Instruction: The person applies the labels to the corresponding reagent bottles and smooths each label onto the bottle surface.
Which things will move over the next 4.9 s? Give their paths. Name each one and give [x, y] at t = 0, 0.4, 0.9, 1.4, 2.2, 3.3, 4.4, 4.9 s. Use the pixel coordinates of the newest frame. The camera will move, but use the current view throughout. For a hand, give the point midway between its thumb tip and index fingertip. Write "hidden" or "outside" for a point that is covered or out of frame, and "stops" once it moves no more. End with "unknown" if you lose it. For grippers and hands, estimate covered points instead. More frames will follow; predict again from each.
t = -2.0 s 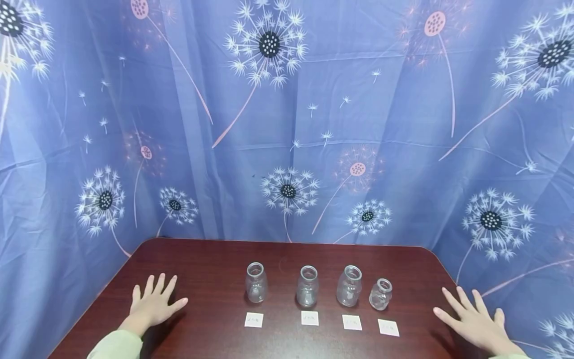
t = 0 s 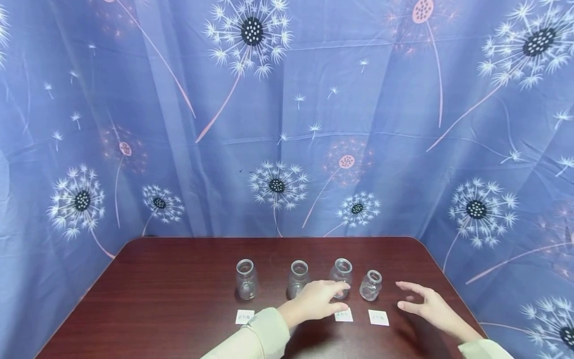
white handwritten adhesive label: [378, 317] [378, 317] [378, 317] [379, 317] [378, 318] [379, 318] [381, 303] [380, 305]
left hand: [351, 297] [364, 306] [374, 310] [375, 314] [374, 317] [375, 318] [378, 303] [378, 305]
right hand: [401, 293] [394, 302] [388, 311] [386, 319] [387, 321] [388, 318] [391, 307] [389, 306]

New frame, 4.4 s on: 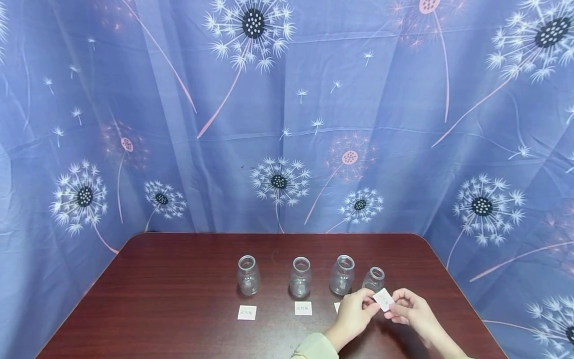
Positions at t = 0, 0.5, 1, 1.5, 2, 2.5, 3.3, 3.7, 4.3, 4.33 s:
white handwritten adhesive label: [384, 300] [382, 303] [384, 306] [386, 310] [386, 310] [387, 311] [386, 315] stops
left hand: [381, 300] [381, 302] [381, 305] [384, 308] [385, 309] [386, 306] [384, 308] stops

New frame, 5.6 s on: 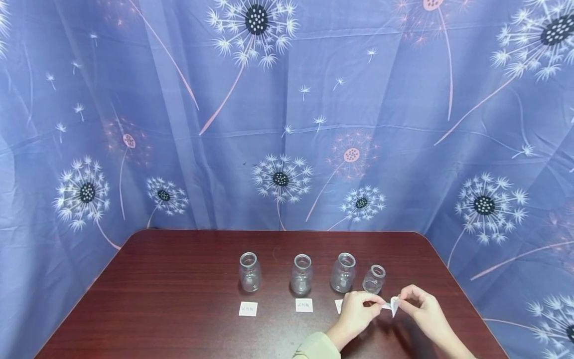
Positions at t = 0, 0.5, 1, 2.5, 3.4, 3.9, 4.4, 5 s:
white handwritten adhesive label: [395, 305] [406, 296] [406, 297] [384, 308] [383, 295] [380, 290] stops
left hand: [386, 303] [388, 299] [381, 310] [383, 304] [380, 300] [377, 298] stops
right hand: [403, 302] [415, 293] [417, 295] [394, 305] [394, 296] [391, 291] [389, 289] [389, 285]

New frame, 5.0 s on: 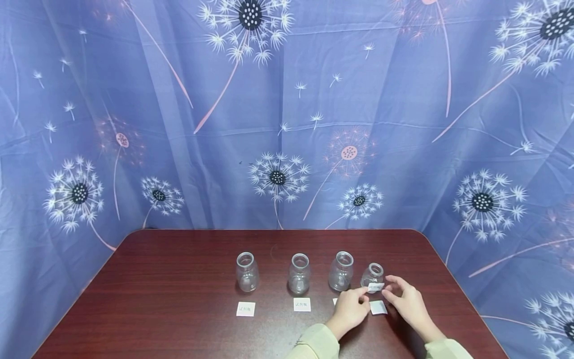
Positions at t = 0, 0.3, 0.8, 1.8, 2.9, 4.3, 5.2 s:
left hand: [371, 295] [371, 296] [370, 296] [373, 280] [374, 280] [376, 283] [373, 285]
right hand: [388, 284] [381, 275] [375, 275] [378, 280] stops

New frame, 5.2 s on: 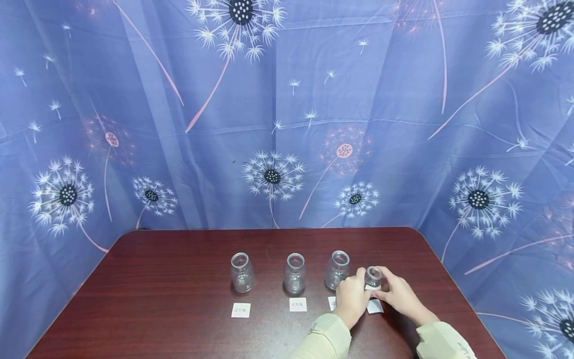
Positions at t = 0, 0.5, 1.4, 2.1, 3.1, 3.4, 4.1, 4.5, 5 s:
right hand: [376, 281] [378, 280] [379, 280] [377, 281] [378, 280] [382, 287] stops

